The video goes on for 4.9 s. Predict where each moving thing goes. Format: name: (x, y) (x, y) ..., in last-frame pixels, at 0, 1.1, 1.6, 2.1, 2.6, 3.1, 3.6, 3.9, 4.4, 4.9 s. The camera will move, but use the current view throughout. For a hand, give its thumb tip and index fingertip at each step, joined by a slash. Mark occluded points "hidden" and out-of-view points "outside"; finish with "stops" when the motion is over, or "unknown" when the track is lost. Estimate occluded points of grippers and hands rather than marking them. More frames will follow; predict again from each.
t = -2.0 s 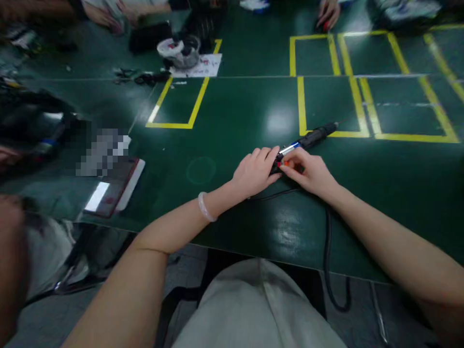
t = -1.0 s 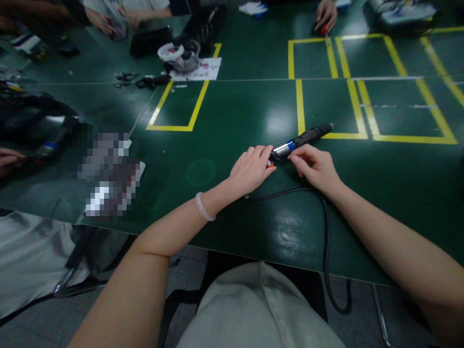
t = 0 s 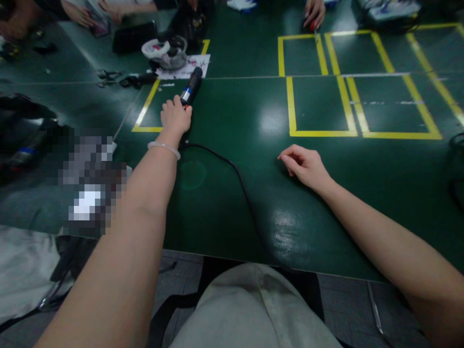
black and blue corded electric screwdriver: (186, 98) (220, 120) (270, 149) (273, 151) (273, 152) (272, 153) (272, 154) (258, 142) (206, 103) (189, 93)
left hand: (194, 98)/(178, 98) (218, 129)/(213, 125) (263, 165)/(259, 150) (264, 176)/(264, 153) (262, 177)/(263, 153) (265, 182)/(263, 152) (262, 171)/(261, 152) (250, 159)/(249, 141) (209, 119)/(201, 110) (198, 98)/(181, 100)
right hand: (282, 158)/(281, 162) (279, 160)/(283, 167) (268, 173)/(264, 163) (266, 167)/(273, 167) (269, 172)/(273, 169) (268, 181)/(265, 176) (282, 161)/(280, 163) (285, 153)/(283, 159) (283, 157)/(282, 162) (282, 159)/(281, 163)

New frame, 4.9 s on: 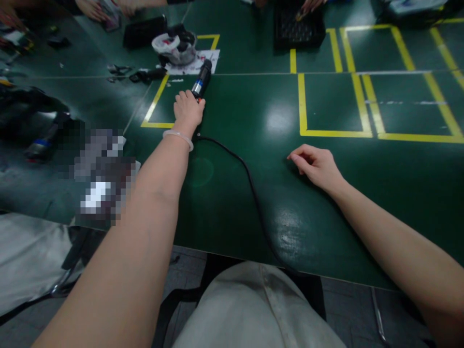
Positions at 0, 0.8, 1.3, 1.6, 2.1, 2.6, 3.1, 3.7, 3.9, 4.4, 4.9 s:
black and blue corded electric screwdriver: (197, 89) (219, 105) (270, 147) (283, 152) (283, 152) (284, 153) (262, 135) (210, 93) (206, 90) (207, 88) (225, 104)
left hand: (206, 94)/(189, 96) (219, 113)/(214, 114) (264, 159)/(261, 146) (273, 175)/(272, 152) (272, 177)/(273, 152) (275, 175)/(272, 151) (254, 153)/(252, 132) (217, 99)/(202, 97) (214, 94)/(198, 95) (207, 92)/(198, 96) (223, 113)/(218, 112)
right hand: (292, 158)/(290, 163) (291, 154)/(293, 167) (281, 165)/(276, 154) (275, 171)/(278, 170) (273, 176)/(277, 175) (278, 180)/(270, 173) (293, 153)/(287, 158) (291, 153)/(286, 160) (290, 154)/(285, 161) (290, 155)/(285, 162) (289, 155)/(289, 167)

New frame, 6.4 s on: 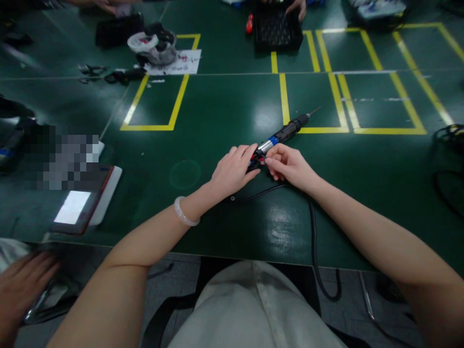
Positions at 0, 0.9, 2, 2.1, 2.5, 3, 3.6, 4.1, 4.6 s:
black and blue corded electric screwdriver: (265, 147) (266, 148) (214, 111) (204, 105) (179, 92) (178, 91) (220, 113) (267, 147) (268, 149)
left hand: (256, 170)/(258, 147) (258, 168)/(256, 147) (217, 126)/(208, 114) (208, 117)/(197, 108) (184, 102)/(171, 99) (181, 90)/(168, 99) (215, 121)/(211, 117) (258, 164)/(257, 146) (260, 171)/(260, 147)
right hand: (264, 161)/(270, 160) (264, 173)/(258, 171) (277, 149)/(278, 161) (277, 149)/(278, 161) (277, 151)/(277, 161) (276, 151)/(276, 161) (276, 151)/(277, 162) (263, 168)/(259, 158) (268, 160)/(273, 160)

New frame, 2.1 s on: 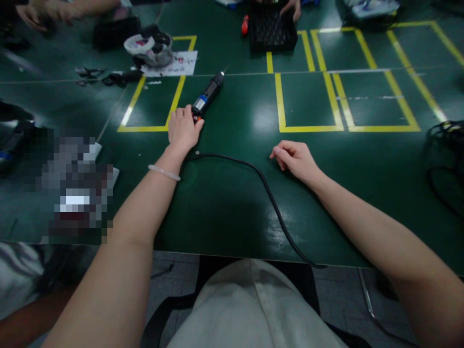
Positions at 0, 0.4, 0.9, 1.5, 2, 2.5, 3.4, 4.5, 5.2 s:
black and blue corded electric screwdriver: (199, 105) (175, 93) (174, 92) (215, 113) (262, 146) (263, 149) (263, 148) (255, 140) (190, 93)
left hand: (204, 117)/(193, 109) (180, 103)/(167, 101) (177, 92)/(165, 100) (211, 121)/(207, 117) (253, 163)/(252, 145) (255, 170)/(255, 146) (254, 173)/(254, 147) (246, 159)/(244, 137) (193, 102)/(179, 101)
right hand: (271, 148)/(273, 160) (272, 150)/(272, 160) (270, 150)/(271, 160) (270, 150)/(272, 161) (258, 167)/(254, 158) (262, 159)/(268, 159) (257, 171)/(257, 174) (270, 156)/(265, 153) (272, 153)/(267, 149)

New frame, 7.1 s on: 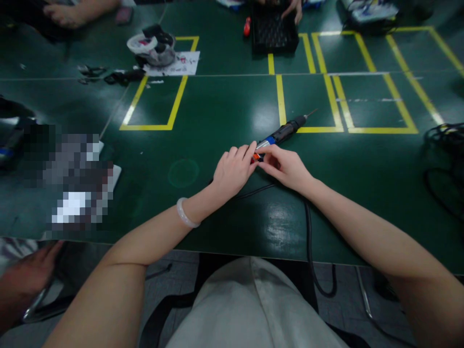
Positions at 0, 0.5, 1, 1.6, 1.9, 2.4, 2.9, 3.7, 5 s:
black and blue corded electric screwdriver: (263, 146) (264, 147) (264, 148) (263, 145) (251, 137) (196, 101) (177, 91) (220, 114) (267, 147)
left hand: (254, 162)/(255, 144) (257, 169)/(255, 146) (258, 173)/(254, 146) (255, 165)/(252, 145) (244, 155)/(241, 135) (202, 110)/(188, 106) (190, 96)/(173, 102) (215, 123)/(209, 120) (258, 172)/(258, 146)
right hand: (260, 166)/(255, 156) (260, 158)/(266, 161) (260, 172)/(256, 172) (269, 157)/(267, 159) (273, 149)/(272, 155) (273, 151)/(271, 157) (271, 153)/(269, 159) (271, 152)/(270, 160) (262, 168)/(259, 169)

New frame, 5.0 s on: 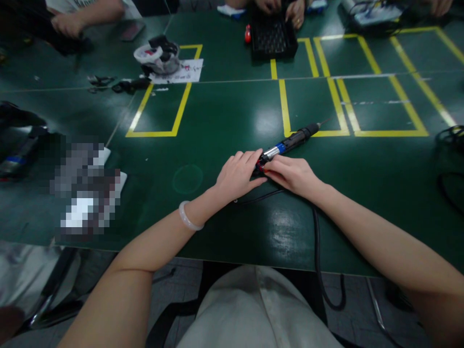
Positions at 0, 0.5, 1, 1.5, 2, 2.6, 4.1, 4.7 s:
black and blue corded electric screwdriver: (272, 153) (273, 153) (263, 145) (211, 111) (187, 99) (185, 99) (273, 153) (274, 154)
left hand: (263, 178)/(262, 152) (265, 172)/(262, 152) (253, 164)/(252, 143) (217, 121)/(203, 114) (196, 109)/(176, 103) (186, 100)/(178, 109) (265, 176)/(263, 153) (266, 177)/(262, 152)
right hand: (267, 174)/(264, 175) (265, 180)/(262, 177) (278, 157)/(282, 169) (277, 156)/(282, 169) (276, 158)/(281, 170) (275, 159)/(279, 170) (270, 163)/(277, 165) (268, 177)/(267, 175)

